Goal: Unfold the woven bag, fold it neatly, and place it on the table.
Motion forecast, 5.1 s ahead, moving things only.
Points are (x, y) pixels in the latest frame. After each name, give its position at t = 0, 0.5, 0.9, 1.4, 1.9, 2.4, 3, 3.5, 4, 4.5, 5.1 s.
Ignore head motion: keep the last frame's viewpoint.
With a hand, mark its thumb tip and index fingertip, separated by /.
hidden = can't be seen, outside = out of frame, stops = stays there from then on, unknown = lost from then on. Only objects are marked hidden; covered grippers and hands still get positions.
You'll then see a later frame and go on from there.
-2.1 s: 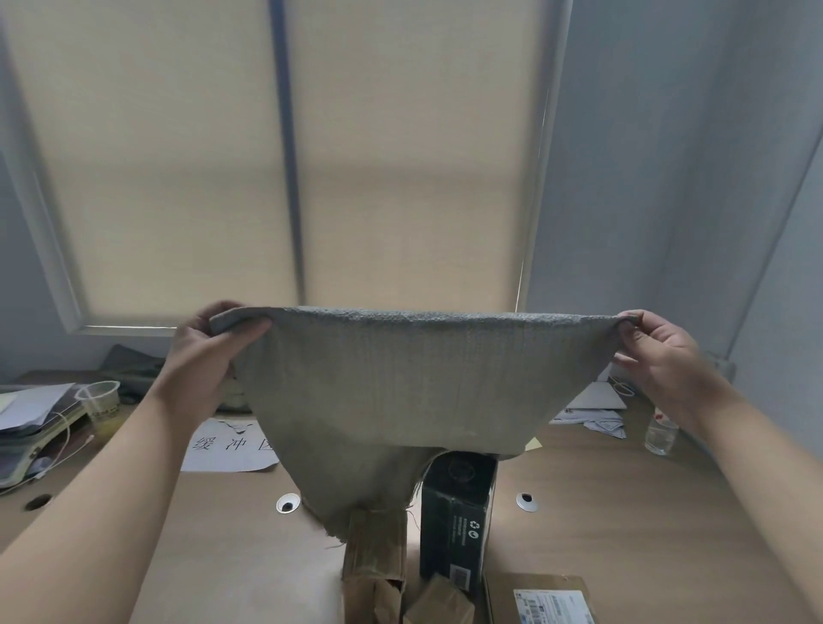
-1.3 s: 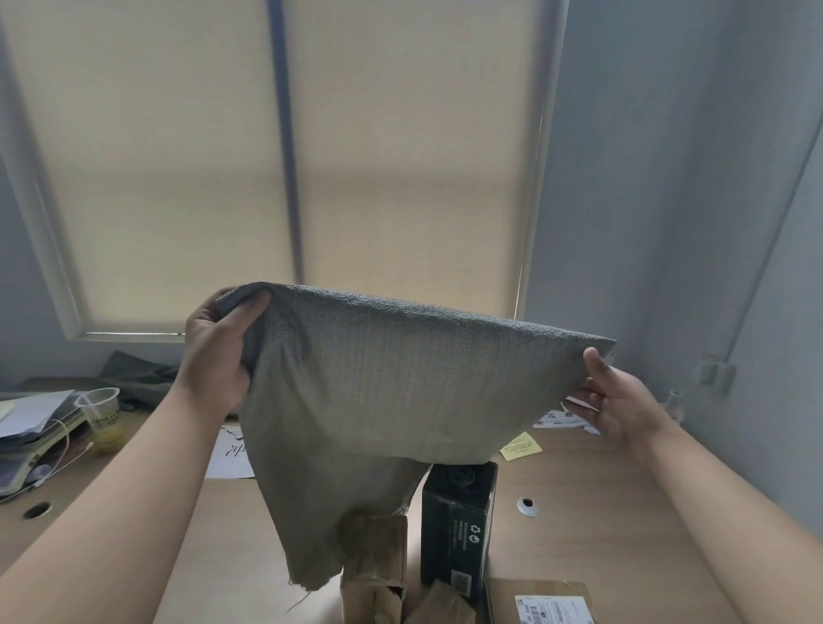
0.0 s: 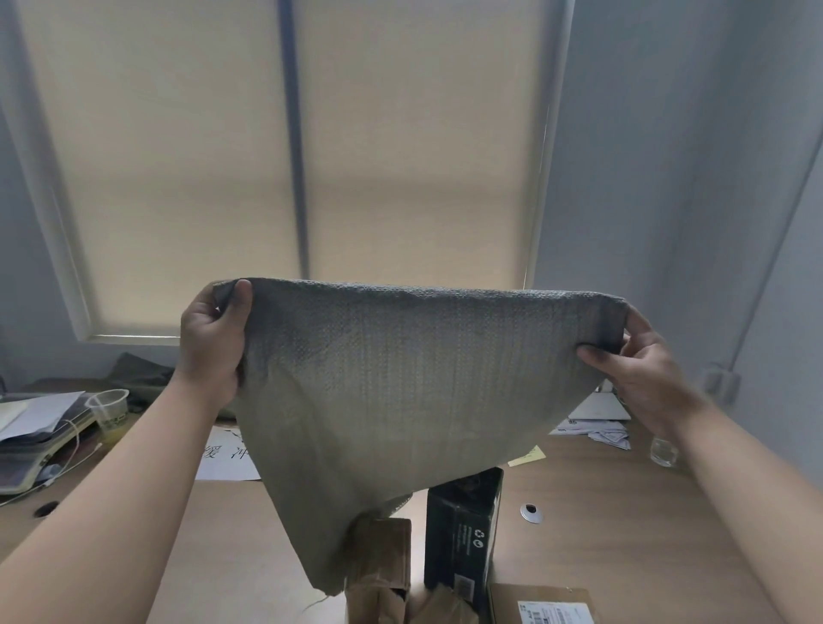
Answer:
gray-green woven bag: (405, 392) (428, 398) (432, 398) (410, 405) (421, 409) (424, 412) (422, 411) (420, 418) (423, 401) (432, 409) (428, 414)
left hand: (245, 281)/(253, 293) (291, 355)/(292, 329) (290, 331)/(300, 328) (279, 322)/(289, 314) (309, 349)/(297, 320) (297, 351)/(282, 298) (294, 347)/(285, 301) (298, 350)/(288, 306) (292, 356)/(298, 344) (307, 384)/(307, 350) (283, 361)/(289, 346)
right hand: (583, 354)/(582, 309) (612, 324)/(613, 294) (615, 321)/(616, 307) (570, 386)/(559, 367) (590, 345)/(576, 335) (588, 370)/(576, 361) (593, 372)/(582, 350) (586, 385)/(565, 374) (598, 362)/(583, 327) (595, 391)/(580, 340) (596, 393)/(590, 353)

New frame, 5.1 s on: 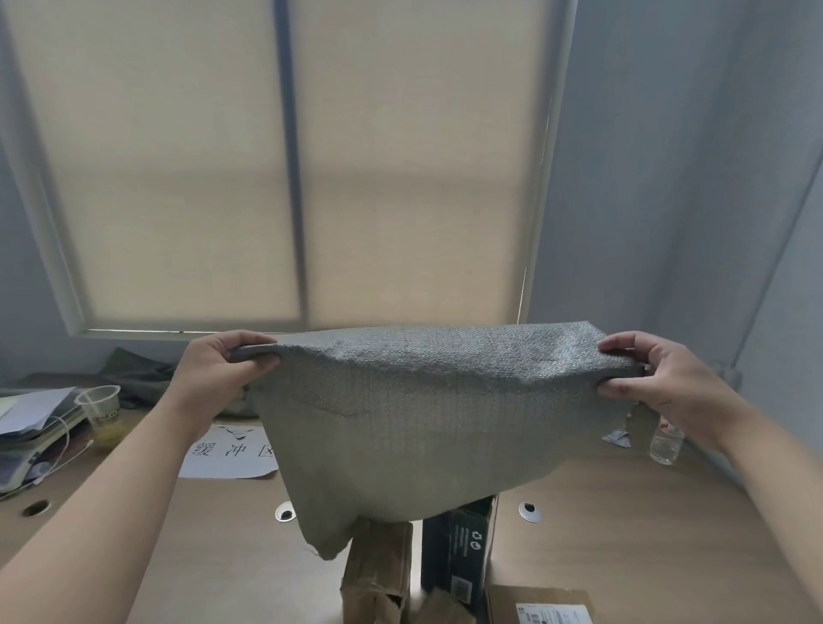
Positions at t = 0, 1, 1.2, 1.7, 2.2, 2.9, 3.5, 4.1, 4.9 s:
gray-green woven bag: (424, 418) (437, 436) (431, 468) (464, 473) (471, 469) (471, 486) (469, 479) (466, 441) (456, 488)
left hand: (273, 361)/(279, 346) (262, 290)/(265, 291) (268, 306)/(273, 306) (304, 347)/(283, 332) (298, 360)/(282, 313) (297, 408)/(314, 354) (301, 412)/(308, 364) (290, 368)/(301, 353) (268, 328)/(277, 318)
right hand: (602, 398)/(595, 355) (654, 326)/(617, 333) (610, 366)/(600, 358) (637, 323)/(614, 334) (674, 338)/(607, 358) (604, 388)/(597, 393) (618, 421)/(603, 363) (615, 374)/(625, 370) (637, 390)/(614, 380)

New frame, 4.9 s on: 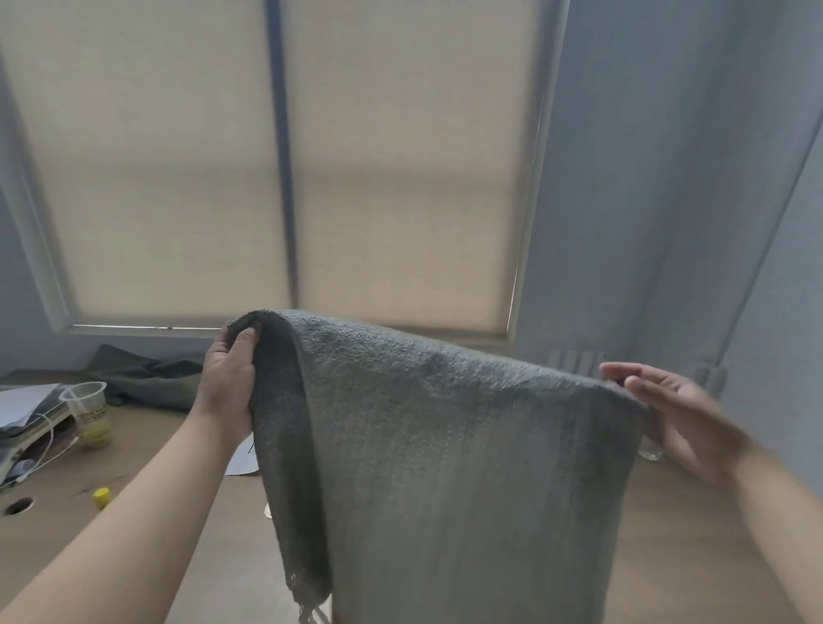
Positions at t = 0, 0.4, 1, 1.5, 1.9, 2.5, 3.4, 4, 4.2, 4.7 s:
gray-green woven bag: (444, 482) (322, 498) (360, 437) (402, 435) (439, 415) (490, 458) (487, 458) (510, 431) (491, 418) (564, 442)
left hand: (256, 323)/(265, 313) (275, 321)/(288, 318) (286, 221)/(299, 221) (274, 234)/(288, 238) (271, 274)/(281, 279) (306, 374)/(314, 338) (309, 390)/(316, 368) (335, 376)/(337, 359) (353, 370)/(352, 363) (375, 380)/(377, 387)
right hand: (622, 385)/(600, 376) (584, 417)/(562, 411) (536, 423)/(526, 436) (559, 437)/(554, 404) (631, 338)/(611, 331) (624, 341)/(617, 363) (622, 395)/(607, 399) (644, 437)/(633, 400) (662, 405)/(660, 396) (716, 392)/(713, 394)

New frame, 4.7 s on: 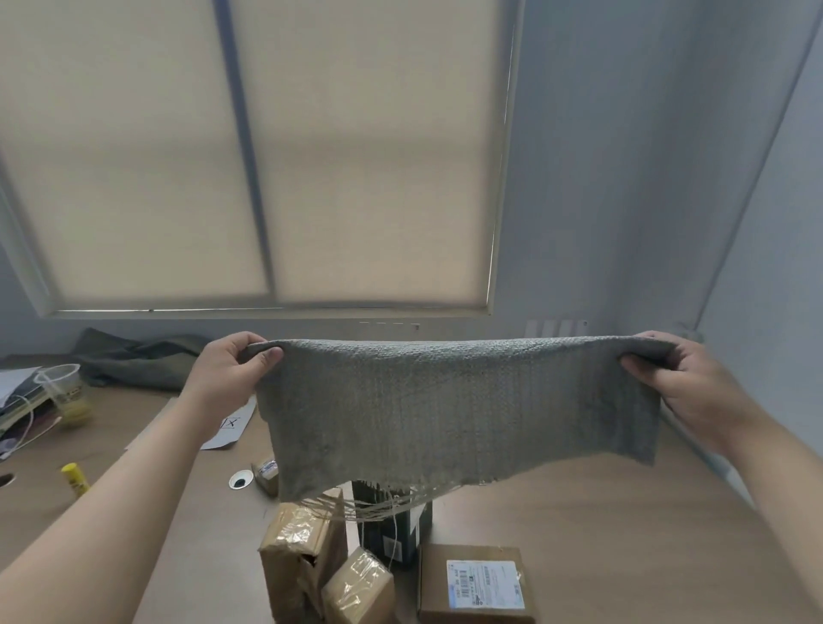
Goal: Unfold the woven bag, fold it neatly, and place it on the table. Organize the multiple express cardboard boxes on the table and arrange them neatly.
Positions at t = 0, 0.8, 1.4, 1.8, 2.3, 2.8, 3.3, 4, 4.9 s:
gray-green woven bag: (457, 409) (430, 398) (503, 456) (600, 476) (659, 547) (630, 582) (617, 577) (630, 574) (637, 556)
left hand: (276, 352)/(274, 359) (232, 410)/(263, 372) (342, 404)/(356, 387) (487, 372)/(473, 376) (578, 390)/(569, 388) (585, 425)/(577, 421) (623, 493)/(612, 475) (627, 559)/(618, 535) outside
right hand: (613, 353)/(615, 356) (583, 368)/(568, 376) (661, 454)/(639, 452) (787, 513)/(767, 504) outside/(806, 611) outside (690, 605)/(710, 590) outside/(646, 603) outside

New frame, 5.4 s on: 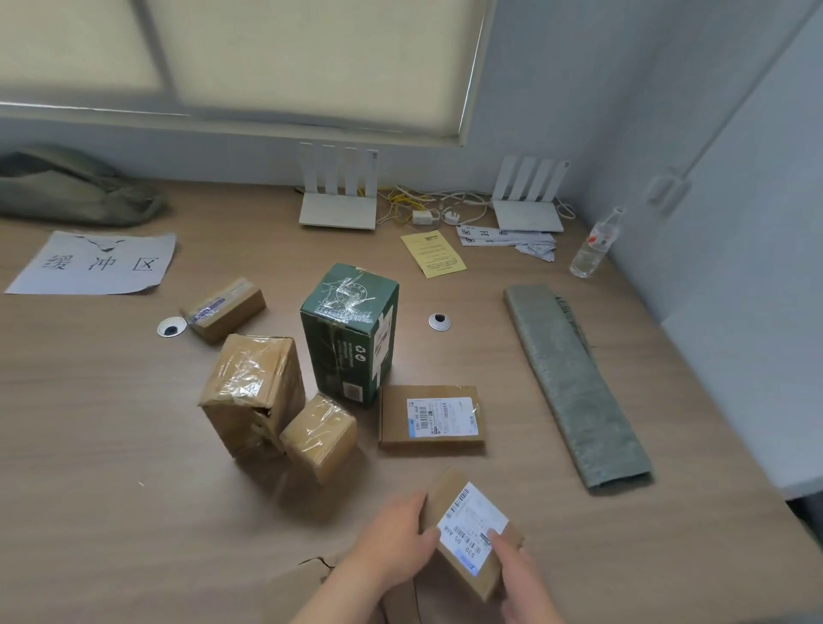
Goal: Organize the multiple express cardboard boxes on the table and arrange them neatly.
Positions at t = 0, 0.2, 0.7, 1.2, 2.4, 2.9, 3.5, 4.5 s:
small cardboard box with white label: (471, 531) (471, 517) (459, 399) (453, 432) (480, 322) (482, 306) (486, 303) (482, 309)
left hand: (436, 527)/(438, 508) (434, 509)/(441, 485) (438, 424)/(373, 357) (415, 429)/(422, 377) (463, 327)/(460, 304) (474, 308)/(473, 291) (483, 306)/(457, 299) (423, 446)/(393, 419)
right hand: (480, 536)/(483, 538) (478, 530)/(491, 519) (473, 434)/(481, 402) (479, 422)/(492, 385) (505, 328)/(503, 317) (499, 310)/(504, 298) (508, 300)/(529, 287) (480, 427)/(483, 428)

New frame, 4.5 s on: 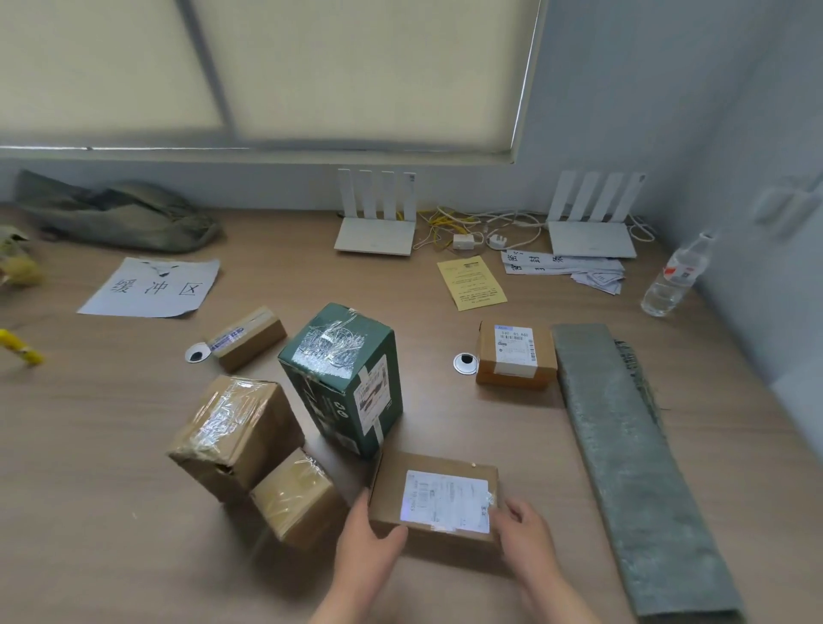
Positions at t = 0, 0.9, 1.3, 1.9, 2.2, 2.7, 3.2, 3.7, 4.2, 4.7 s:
flat cardboard box with white label: (436, 498) (431, 500) (476, 495) (536, 452) (529, 450) (530, 442) stops
left hand: (408, 528)/(382, 486) (394, 551)/(372, 483) (450, 528)/(438, 472) (521, 471)/(537, 434) (517, 466)/(530, 440) (512, 453)/(507, 430) (436, 505)/(432, 472) outside/(210, 598) outside (281, 553)/(311, 527)
right hand: (485, 512)/(488, 513) (425, 593)/(466, 580) (506, 555)/(514, 518) (568, 478)/(553, 471) (561, 473)/(553, 473) (561, 459)/(561, 451) (483, 501)/(487, 478) (323, 592)/(335, 559) outside (428, 522)/(418, 534)

